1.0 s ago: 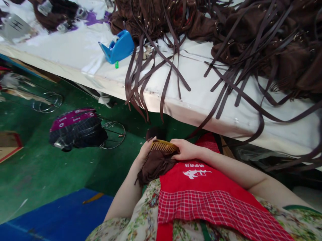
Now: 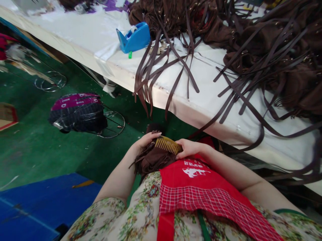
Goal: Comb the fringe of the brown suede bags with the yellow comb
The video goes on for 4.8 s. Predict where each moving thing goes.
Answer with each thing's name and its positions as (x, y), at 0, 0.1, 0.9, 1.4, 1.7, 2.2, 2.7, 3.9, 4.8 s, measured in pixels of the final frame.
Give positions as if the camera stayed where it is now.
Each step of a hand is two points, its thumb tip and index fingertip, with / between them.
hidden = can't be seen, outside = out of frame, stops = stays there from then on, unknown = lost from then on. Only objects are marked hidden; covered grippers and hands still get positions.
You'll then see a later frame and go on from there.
yellow wide-tooth comb: (169, 145) (169, 142) (182, 131) (175, 140) (172, 147) (168, 140) (168, 136) (173, 168) (171, 177)
brown suede fringed bag: (154, 159) (155, 159) (158, 155) (157, 153) (155, 155) (154, 155) (155, 155) (160, 158) (164, 162)
right hand: (177, 159)/(171, 153) (177, 156)/(171, 152) (180, 143)/(181, 141) (180, 153)/(176, 148) (179, 156)/(175, 152) (174, 153)/(167, 143) (174, 150)/(168, 141) (185, 168)/(184, 167) (182, 169)/(181, 169)

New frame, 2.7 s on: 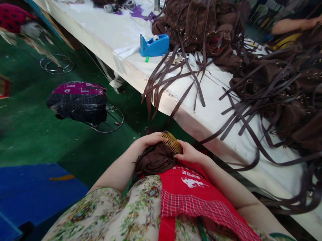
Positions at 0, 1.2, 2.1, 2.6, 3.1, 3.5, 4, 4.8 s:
yellow wide-tooth comb: (172, 143) (173, 176) (171, 185) (174, 179) (174, 181) (167, 176) (172, 159) (203, 127)
brown suede fringed bag: (156, 159) (163, 164) (165, 169) (176, 163) (176, 159) (164, 162) (173, 141) (189, 143)
left hand: (170, 142)/(171, 141) (168, 155)/(170, 155) (177, 167)/(183, 156) (176, 160)/(176, 156) (175, 154)/(177, 147) (184, 148)/(176, 151) (174, 123)/(168, 132) (188, 120)/(181, 129)
right hand: (175, 158)/(171, 148) (186, 179)/(185, 177) (183, 180)/(181, 179) (188, 177)/(185, 174) (186, 172)/(185, 173) (179, 165)/(178, 166) (187, 154)/(182, 153) (196, 139)/(195, 140)

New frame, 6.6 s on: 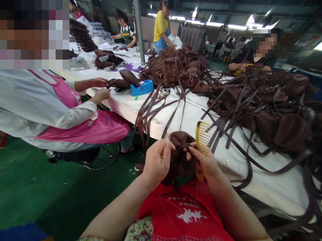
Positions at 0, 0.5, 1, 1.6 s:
yellow wide-tooth comb: (201, 141) (182, 158) (197, 161) (196, 145)
brown suede fringed bag: (178, 159) (168, 151) (168, 147) (170, 148)
left hand: (171, 144)/(174, 149) (175, 145)/(180, 146) (173, 147)/(173, 156) (176, 157)/(173, 167)
right hand: (189, 147)/(185, 151) (177, 162)/(174, 165) (186, 163)/(180, 157) (187, 154)/(188, 146)

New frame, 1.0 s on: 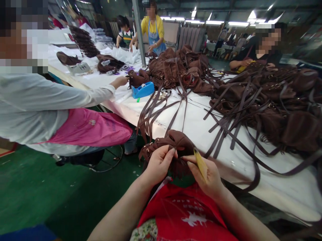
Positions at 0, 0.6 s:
yellow wide-tooth comb: (200, 164) (199, 148)
left hand: (175, 150)/(176, 160) (179, 161)/(176, 170)
right hand: (189, 166)/(183, 160) (190, 157)/(191, 148)

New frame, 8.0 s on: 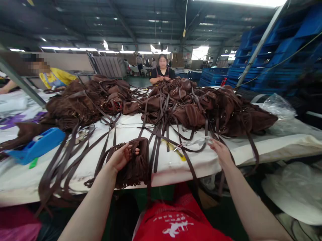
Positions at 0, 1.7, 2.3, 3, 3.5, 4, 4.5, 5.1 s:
brown suede fringed bag: (132, 163) (135, 134) (134, 102) (143, 97) (138, 91) (121, 102) (129, 125) (125, 118)
small thread snips: (207, 140) (156, 126) hidden hidden hidden (161, 116) (164, 130) (152, 116)
left hand: (130, 145)/(136, 147) (123, 105)/(136, 111) (129, 75)/(141, 83) (137, 77)/(148, 82) (136, 72)/(143, 78) (127, 96)/(128, 103) (134, 123)/(138, 131) (131, 113)/(132, 121)
right hand: (214, 142)/(211, 140) (154, 120)/(155, 124) unknown

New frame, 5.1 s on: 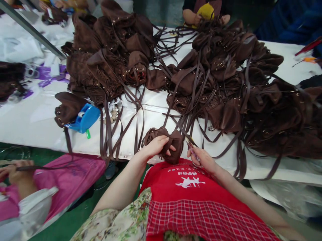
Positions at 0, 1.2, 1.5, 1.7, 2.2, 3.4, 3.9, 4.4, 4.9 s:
brown suede fringed bag: (165, 144) (216, 150) (215, 148) (213, 147) (213, 146) (214, 144) (210, 143) (209, 146) (208, 147)
small thread snips: (194, 153) (223, 173) (221, 172) (219, 171) (220, 169) hidden (219, 168) (220, 171) (218, 170)
left hand: (171, 140)/(172, 148) (218, 162)/(212, 166) (217, 163)/(212, 166) (215, 161)/(210, 165) (216, 160)/(212, 164) (226, 148)/(219, 152) (216, 162)/(212, 167) (216, 165)/(211, 170) (214, 166)/(210, 171)
right hand: (194, 147)/(189, 158) (227, 170)/(220, 185) (223, 165)/(216, 180) (221, 163)/(214, 178) (221, 161)/(215, 176) (225, 145)/(219, 145) (223, 164)/(212, 175) (221, 165)/(213, 179) (219, 166)/(212, 179)

